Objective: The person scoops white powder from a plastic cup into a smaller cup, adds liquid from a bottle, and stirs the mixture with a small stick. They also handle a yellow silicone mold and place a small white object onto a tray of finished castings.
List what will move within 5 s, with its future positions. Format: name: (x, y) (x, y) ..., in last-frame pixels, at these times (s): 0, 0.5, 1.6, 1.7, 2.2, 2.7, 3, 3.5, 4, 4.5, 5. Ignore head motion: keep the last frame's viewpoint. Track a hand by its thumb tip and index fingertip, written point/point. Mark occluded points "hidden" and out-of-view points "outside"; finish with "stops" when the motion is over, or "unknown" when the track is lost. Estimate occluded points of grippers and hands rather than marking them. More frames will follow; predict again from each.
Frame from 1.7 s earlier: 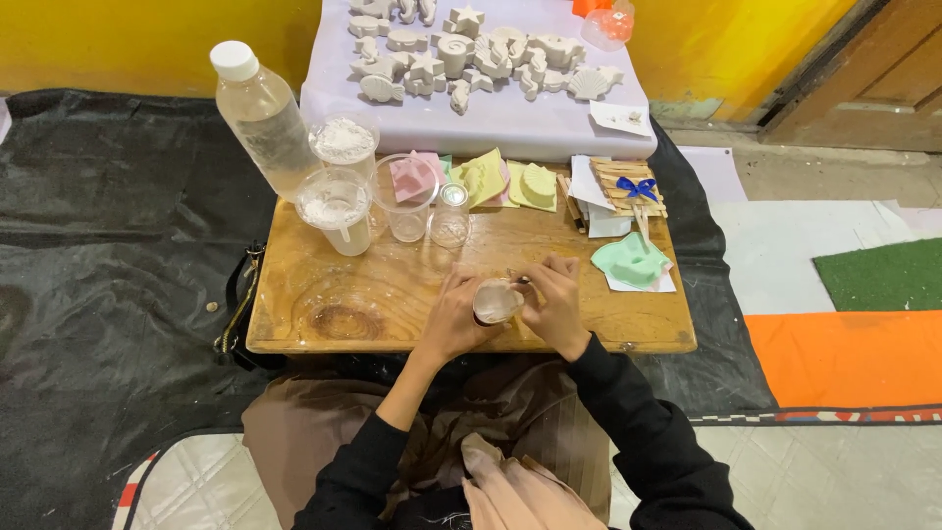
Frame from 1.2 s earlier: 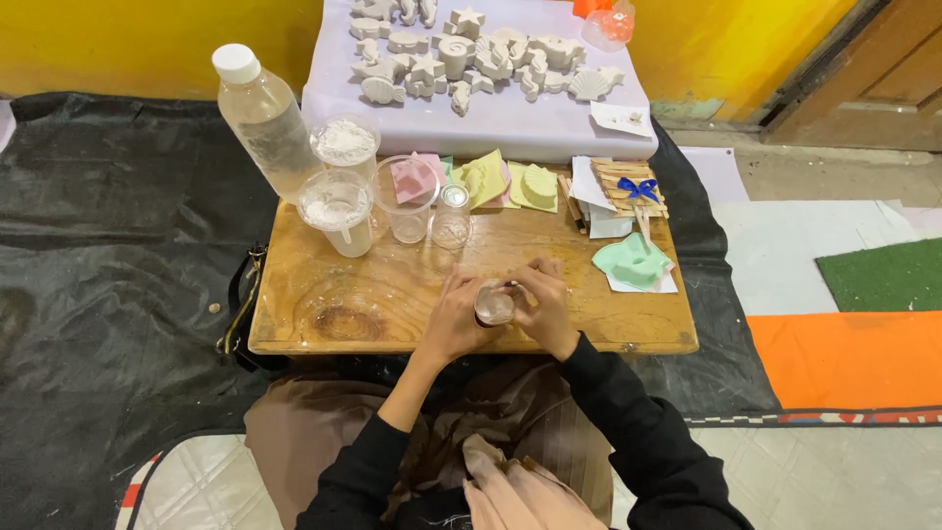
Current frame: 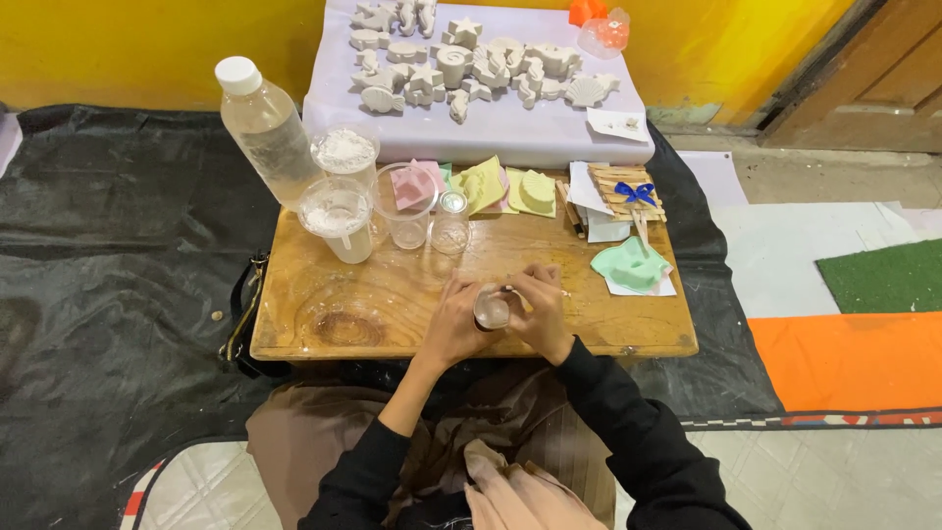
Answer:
right hand: (501, 285)/(501, 294) (498, 296)/(502, 302) (508, 292)/(515, 304) (500, 293)/(507, 303) (512, 285)/(516, 296) (496, 288)/(496, 294) (511, 280)/(514, 290) (505, 288)/(505, 295) (516, 284)/(517, 297) (509, 290)/(508, 295) (525, 287)/(523, 298)

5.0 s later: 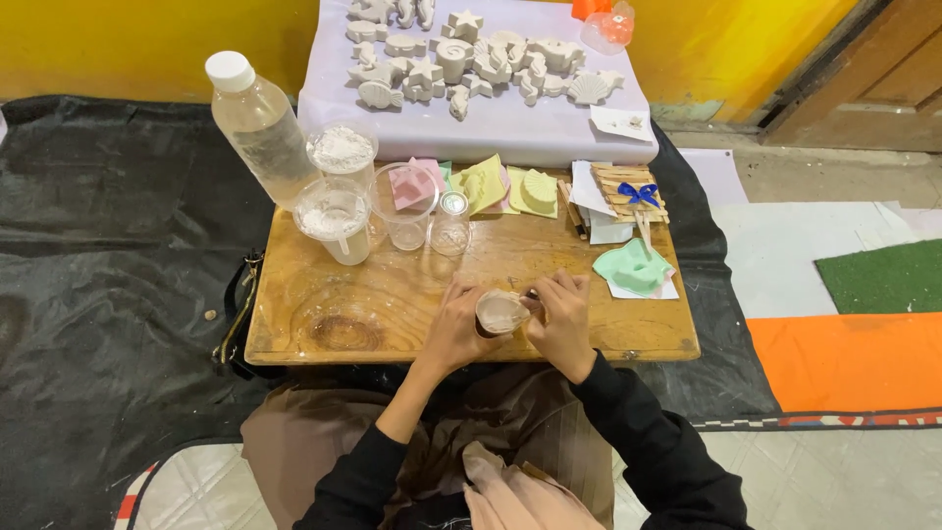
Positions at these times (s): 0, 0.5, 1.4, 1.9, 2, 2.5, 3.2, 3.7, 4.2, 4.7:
right hand: (528, 292)/(526, 304) (535, 289)/(529, 300) (527, 292)/(529, 302) (519, 299)/(525, 302) (516, 300)/(520, 302) (521, 296)/(526, 303) (517, 291)/(519, 298) (504, 293)/(501, 298) (510, 302)/(514, 307) (520, 298)/(521, 308)

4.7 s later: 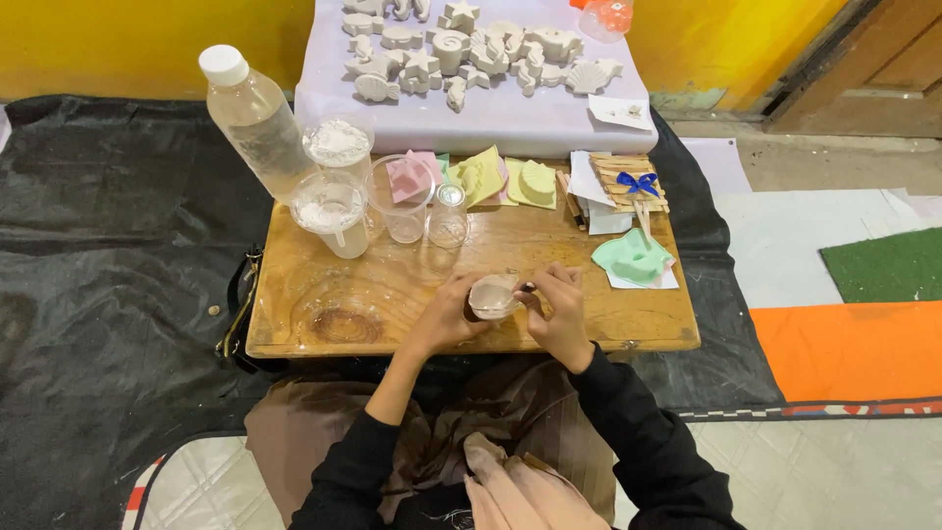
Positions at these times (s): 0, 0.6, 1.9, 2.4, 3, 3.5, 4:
small plastic mixing cup: (492, 297) (489, 299) (488, 306) (486, 302) (447, 295) (359, 295) (367, 293)
small dark-tipped stirring stick: (520, 290) (500, 295) (520, 298) (519, 288) (482, 268) (382, 261) (396, 271)
left hand: (493, 333)/(494, 283) (502, 333)/(495, 290) (499, 337)/(489, 296) (499, 327)/(484, 290) (456, 322)/(448, 279) (375, 321)/(354, 286) (382, 320)/(354, 285)
right hand: (517, 287)/(518, 297) (495, 287)/(490, 298) (515, 297)/(515, 296) (512, 285)/(519, 270) (472, 268)/(480, 283) (373, 267)/(382, 271) (435, 203)/(452, 193)

